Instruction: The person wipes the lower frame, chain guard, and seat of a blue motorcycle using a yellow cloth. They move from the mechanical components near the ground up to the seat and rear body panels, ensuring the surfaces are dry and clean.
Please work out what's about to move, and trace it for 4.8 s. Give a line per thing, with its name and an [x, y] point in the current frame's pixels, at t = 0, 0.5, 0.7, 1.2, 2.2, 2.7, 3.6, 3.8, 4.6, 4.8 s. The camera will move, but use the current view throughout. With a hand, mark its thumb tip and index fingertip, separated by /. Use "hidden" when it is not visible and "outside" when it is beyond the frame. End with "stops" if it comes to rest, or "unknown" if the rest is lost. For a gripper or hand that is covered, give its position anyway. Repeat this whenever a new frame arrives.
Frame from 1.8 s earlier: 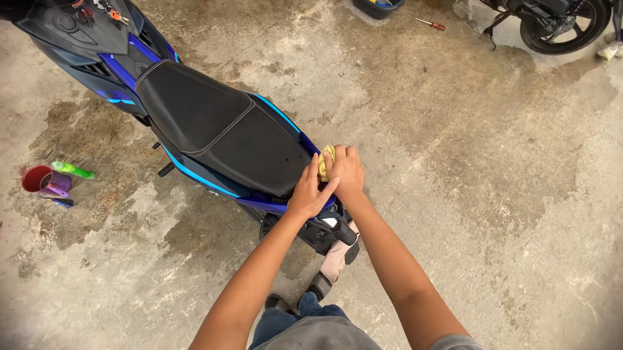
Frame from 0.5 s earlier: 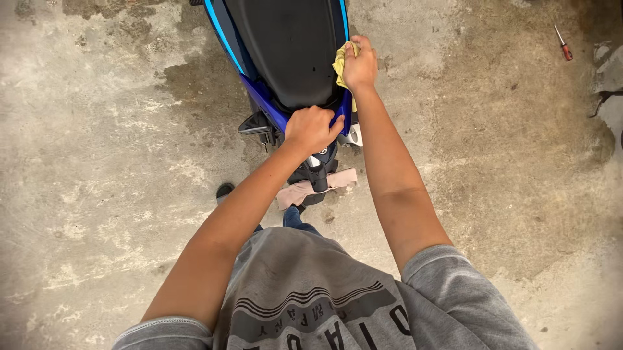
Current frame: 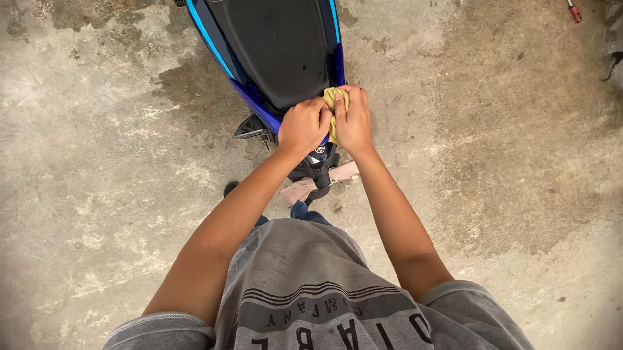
yellow cloth: [335, 103] [335, 69] [342, 105] [341, 52] [313, 210] [324, 173] [323, 151] [313, 151] [315, 144] [312, 138]
left hand: [326, 106]/[320, 112] [327, 103]/[318, 108] [334, 116]/[324, 117] [337, 121]/[325, 122] [300, 195]/[305, 186] [296, 170]/[282, 162] [306, 144]/[295, 145] [287, 136]/[282, 133] [313, 153]/[297, 139] [311, 150]/[300, 140]
right hand: [338, 95]/[341, 89] [340, 52]/[341, 50] [343, 85]/[343, 83] [348, 34]/[343, 34] [314, 214]/[319, 186] [334, 155]/[348, 146] [320, 179]/[325, 150] [314, 183]/[316, 148] [324, 166]/[313, 145] [326, 165]/[314, 144]

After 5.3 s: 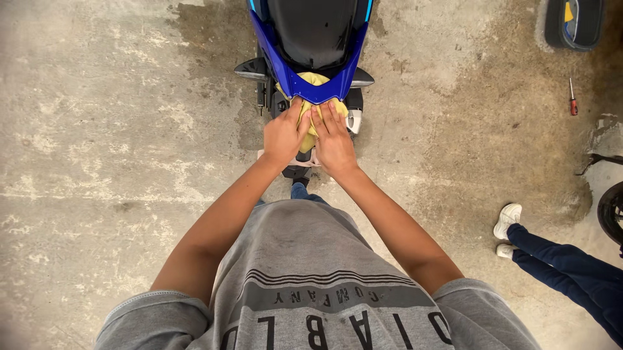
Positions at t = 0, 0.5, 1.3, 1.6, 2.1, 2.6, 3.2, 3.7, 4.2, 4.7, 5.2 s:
yellow cloth: [313, 105] [320, 93] [327, 83] [331, 73] [336, 63] [341, 91] [344, 96] [340, 86] [333, 93] [342, 58] [342, 74]
left hand: [309, 105]/[301, 90] [317, 105]/[304, 86] [328, 109]/[312, 85] [314, 118]/[312, 87] [332, 90]/[323, 77] [341, 90]/[323, 74] [340, 91]/[324, 74] [326, 75]/[323, 67] [332, 80]/[326, 71] [327, 67]/[319, 60] [321, 57]/[316, 62]
right hand: [319, 123]/[314, 94] [324, 116]/[322, 90] [338, 96]/[342, 71] [315, 108]/[337, 83] [327, 84]/[345, 65] [333, 100]/[338, 81] [339, 94]/[349, 72] [333, 106]/[337, 93] [312, 115]/[337, 88] [338, 81]/[352, 59] [336, 90]/[344, 79]

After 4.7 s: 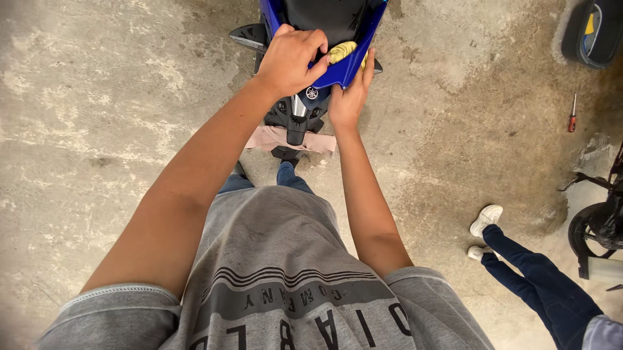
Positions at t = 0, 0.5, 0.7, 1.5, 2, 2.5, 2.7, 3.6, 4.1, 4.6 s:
yellow cloth: [344, 53] [341, 70] [320, 99] [352, 102] [286, 70] outside [269, 17] [276, 31] [236, 92] [236, 100]
left hand: [326, 62]/[318, 52] [321, 49]/[314, 54] [319, 56]/[313, 59] [278, 85]/[278, 79] [266, 75]/[270, 77] [245, 83]/[247, 82] [243, 80]/[245, 78] [256, 87]/[258, 85] [222, 83]/[231, 86] [225, 90]/[214, 83]
right hand: [336, 77]/[354, 56] [333, 86]/[342, 77] [318, 104]/[330, 95] [344, 112]/[359, 92] [288, 83]/[290, 47] [261, 5]/outside [275, 23]/[284, 6] [279, 45]/[292, 28] [242, 86]/[236, 70] [268, 88]/[257, 84]

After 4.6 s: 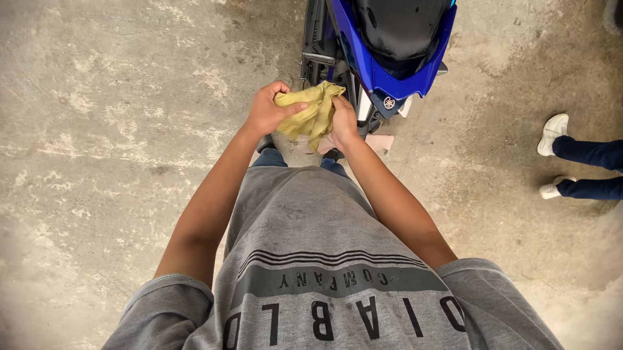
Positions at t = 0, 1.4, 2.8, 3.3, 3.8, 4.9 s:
yellow cloth: [310, 111] [315, 56] [322, 86] [301, 60] [326, 66] [303, 101]
left hand: [305, 104]/[293, 98] [301, 56]/[307, 55] [303, 56]/[304, 56] [297, 48]/[307, 61] [302, 53]/[308, 58] [303, 58]/[306, 54]
right hand: [336, 96]/[324, 92] [307, 73]/[323, 49] [320, 91]/[333, 73] [305, 68]/[313, 44] [314, 75]/[325, 49] [305, 96]/[311, 73]

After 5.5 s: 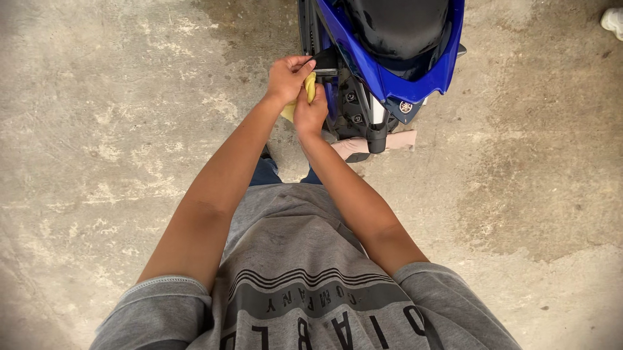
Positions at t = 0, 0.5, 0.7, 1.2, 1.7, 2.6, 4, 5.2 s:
yellow cloth: [303, 95] [310, 104] [290, 116] [314, 110] [323, 117] [319, 77] [298, 87] [201, 110]
left hand: [313, 64]/[311, 60] [311, 66]/[313, 60] [308, 70]/[309, 66] [285, 72]/[286, 84] [320, 130]/[304, 116] [321, 49]/[314, 26] [291, 68]/[287, 68] [187, 105]/[190, 109]
right hand: [313, 83]/[313, 86] [322, 87]/[322, 85] [300, 94]/[304, 86] [322, 104]/[321, 99] [337, 124]/[333, 100] [332, 84]/[334, 78] [309, 94]/[317, 97] [202, 120]/[219, 108]

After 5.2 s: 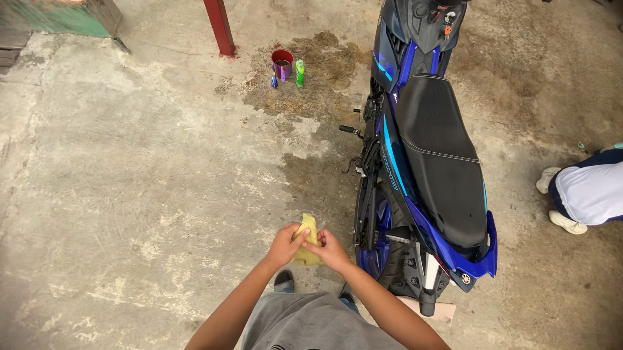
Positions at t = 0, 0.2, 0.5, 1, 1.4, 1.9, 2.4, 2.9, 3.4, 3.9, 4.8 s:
yellow cloth: [309, 238] [301, 232] [305, 211] [301, 160] [295, 118] [274, 66] [269, 37] [262, 0] outside outside [279, 62]
left hand: [308, 232]/[304, 235] [298, 224]/[296, 224] [299, 210]/[299, 205] [290, 159]/[290, 151] [291, 118]/[289, 119] [269, 66]/[272, 62] [265, 31]/[275, 24] outside outside outside [278, 59]/[281, 61]
right hand: [305, 245]/[316, 240] [297, 233]/[306, 229] [303, 215]/[311, 208] [299, 164]/[297, 159] [291, 134]/[287, 123] [278, 81]/[280, 66] [265, 40]/[276, 23] [259, 8]/outside outside outside [282, 56]/[282, 61]

